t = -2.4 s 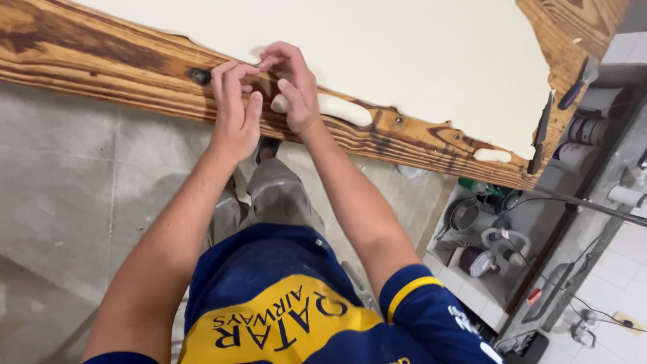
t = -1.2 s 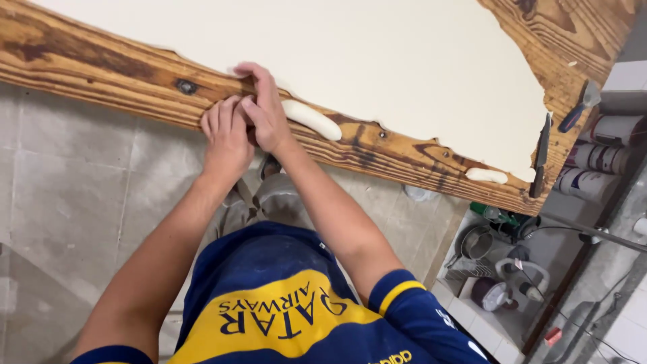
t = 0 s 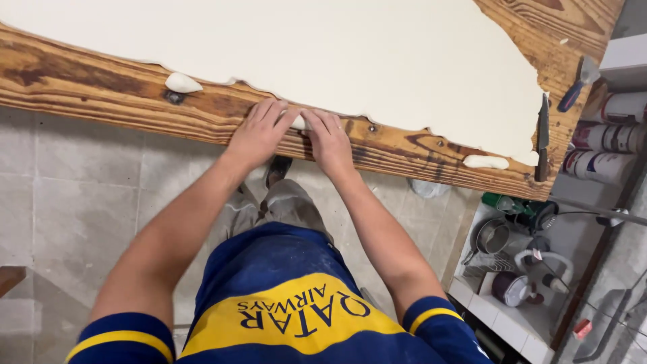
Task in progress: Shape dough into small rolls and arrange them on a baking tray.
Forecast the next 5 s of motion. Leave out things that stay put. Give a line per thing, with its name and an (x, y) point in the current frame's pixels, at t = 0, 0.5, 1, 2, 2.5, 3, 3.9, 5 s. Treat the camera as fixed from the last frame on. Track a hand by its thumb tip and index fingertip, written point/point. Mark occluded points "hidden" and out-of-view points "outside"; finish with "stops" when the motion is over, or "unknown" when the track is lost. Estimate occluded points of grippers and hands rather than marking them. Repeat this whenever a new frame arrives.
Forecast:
shaped dough roll: (297, 121) (310, 116) (290, 126) outside hidden hidden hidden hidden
shaped dough roll: (485, 162) (485, 162) (485, 162) (485, 162) (485, 162) (485, 162) (473, 163) (472, 182)
left hand: (289, 125)/(293, 110) (320, 122)/(318, 82) (280, 136)/(281, 116) outside outside (452, 188)/(465, 166) (483, 182)/(489, 148) (425, 179)/(431, 166)
right hand: (303, 131)/(302, 110) (309, 115)/(320, 82) (298, 136)/(294, 113) outside (299, 25)/(297, 11) (480, 185)/(501, 168) (462, 169)/(477, 149) (486, 167)/(472, 145)

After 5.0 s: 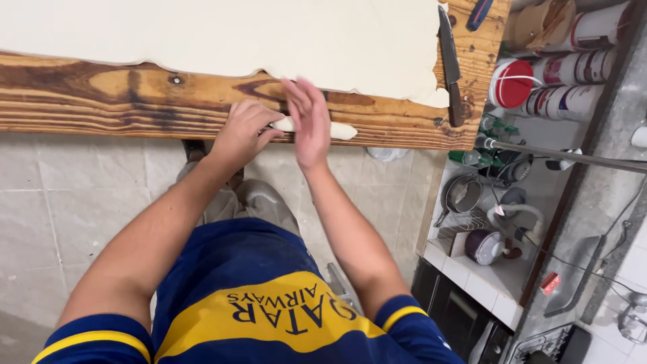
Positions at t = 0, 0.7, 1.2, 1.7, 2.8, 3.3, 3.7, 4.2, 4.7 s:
shaped dough roll: (328, 129) (310, 113) (304, 126) (308, 115) (319, 130) (313, 135) hidden hidden hidden
left hand: (281, 134)/(282, 116) (258, 116)/(271, 95) (262, 129)/(270, 129) (263, 123)/(275, 101) (273, 136)/(277, 125) (261, 137)/(266, 132) (268, 107)/(259, 109) (280, 134)/(289, 114) (269, 129)/(270, 98)
right hand: (321, 104)/(303, 76) (261, 78)/(259, 49) (271, 113)/(265, 85) (269, 86)/(277, 50) (282, 97)/(280, 71) (282, 97)/(277, 70) (291, 70)/(291, 40) (304, 69)/(316, 49) (276, 77)/(287, 46)

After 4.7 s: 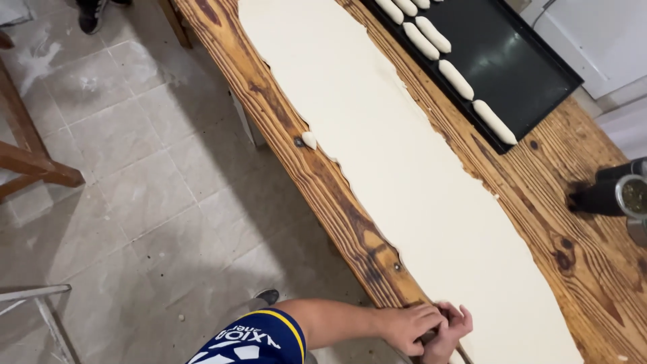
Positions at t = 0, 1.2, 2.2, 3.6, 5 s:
shaped dough roll: hidden outside (433, 334) outside (435, 348)
small dough scrap: (309, 141) (309, 141) (275, 108) hidden hidden
left hand: (420, 344)/(440, 329) (414, 322)/(421, 320) (276, 109)/(276, 98) (420, 361)/(446, 347) outside/(450, 348)
right hand: (438, 316)/(461, 308) (427, 334)/(435, 309) (377, 279)/(384, 271) outside outside

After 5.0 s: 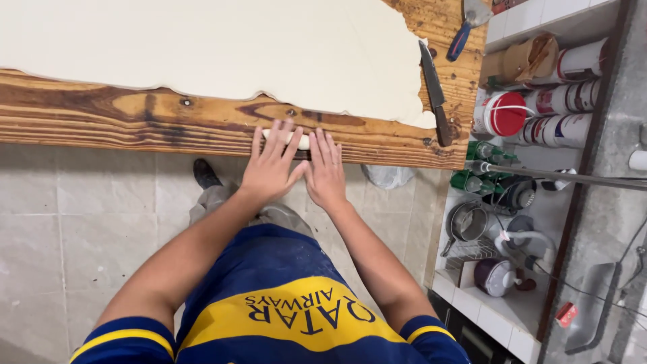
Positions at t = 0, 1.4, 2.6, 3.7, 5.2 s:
shaped dough roll: (288, 140) (303, 144) outside outside outside
left hand: (304, 162)/(299, 126) (307, 157)/(303, 127) outside outside outside
right hand: (306, 161)/(316, 133) (303, 156)/(310, 131) outside outside outside

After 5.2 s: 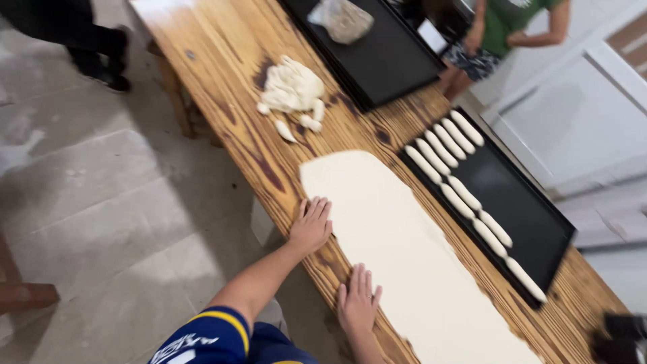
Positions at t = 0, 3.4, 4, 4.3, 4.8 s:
large flat dough sheet: (420, 278) (420, 278) (420, 278) (402, 275) (402, 274)
left hand: (331, 220)/(329, 202) (281, 187)/(288, 185) (269, 200)/(288, 189) (278, 202)/(298, 189) (290, 210)/(310, 195)
right hand: (342, 285)/(356, 265) (289, 200)/(302, 191) (271, 209)/(288, 197) (283, 199)/(300, 192) (296, 209)/(317, 202)

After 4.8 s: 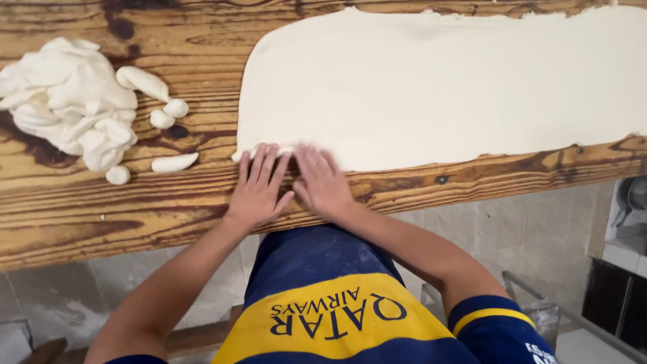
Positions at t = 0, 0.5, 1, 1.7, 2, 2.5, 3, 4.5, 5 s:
large flat dough sheet: (455, 89) (460, 87) (478, 86) (457, 93) (448, 89) (408, 81) (472, 72) (543, 69) (566, 77)
left hand: (292, 185)/(284, 147) (303, 174)/(305, 140) (357, 171)/(358, 136) (413, 160)/(408, 125) (434, 157)/(432, 123) (463, 152)/(463, 119) (496, 159)/(506, 127) (566, 143)/(583, 115) (591, 134)/(605, 103)
right hand: (295, 177)/(298, 143) (335, 153)/(343, 119) (387, 125)/(404, 95) (433, 125)/(450, 93) (441, 131)/(458, 99) (486, 108)/(506, 81) (495, 147)/(505, 119) (564, 131)/(582, 104) (596, 109)/(622, 80)

